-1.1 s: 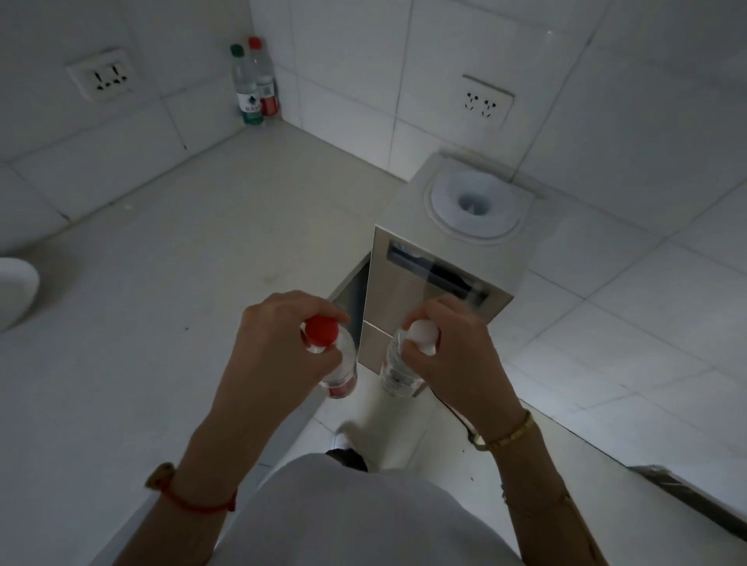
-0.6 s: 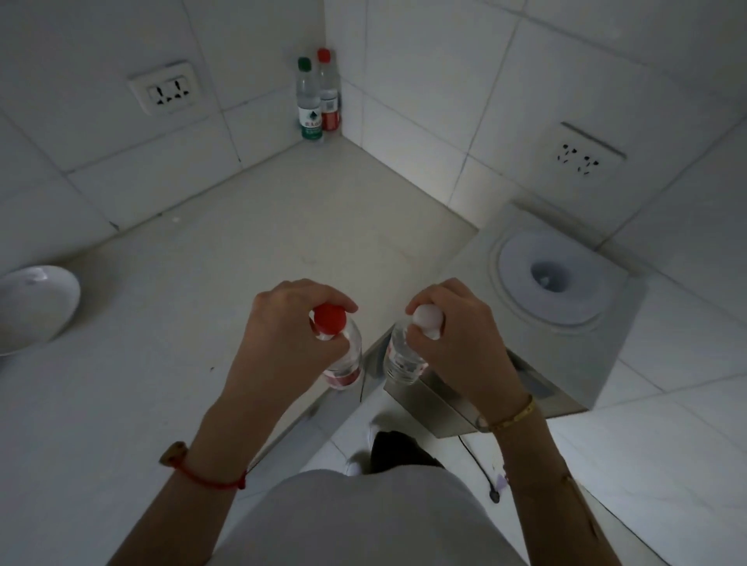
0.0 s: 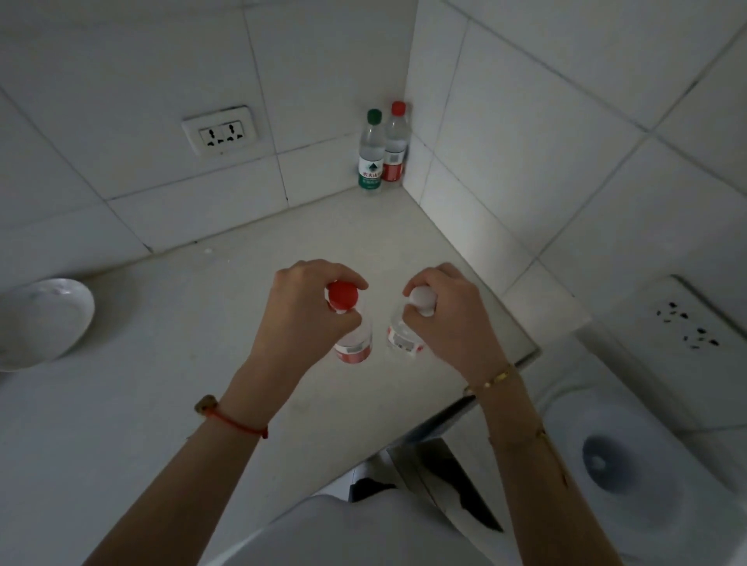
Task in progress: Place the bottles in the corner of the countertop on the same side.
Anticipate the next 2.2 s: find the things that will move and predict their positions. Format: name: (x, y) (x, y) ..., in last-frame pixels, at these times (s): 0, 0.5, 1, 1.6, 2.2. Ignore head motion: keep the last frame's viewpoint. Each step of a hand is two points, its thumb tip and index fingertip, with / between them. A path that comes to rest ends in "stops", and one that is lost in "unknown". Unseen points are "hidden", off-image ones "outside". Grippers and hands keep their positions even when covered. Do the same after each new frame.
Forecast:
red-capped water bottle: (350, 324) (379, 197) (390, 156) stops
white-capped water bottle: (410, 323) (418, 202) (414, 160) (411, 157) (411, 152)
left hand: (352, 317)/(364, 288) (383, 188)/(388, 165) (392, 142)/(401, 126) (393, 146)/(401, 131) (389, 156)/(385, 119)
right hand: (411, 309)/(412, 295) (416, 187)/(417, 177) (412, 140)/(411, 134) (411, 135)/(404, 126) (417, 140)/(421, 120)

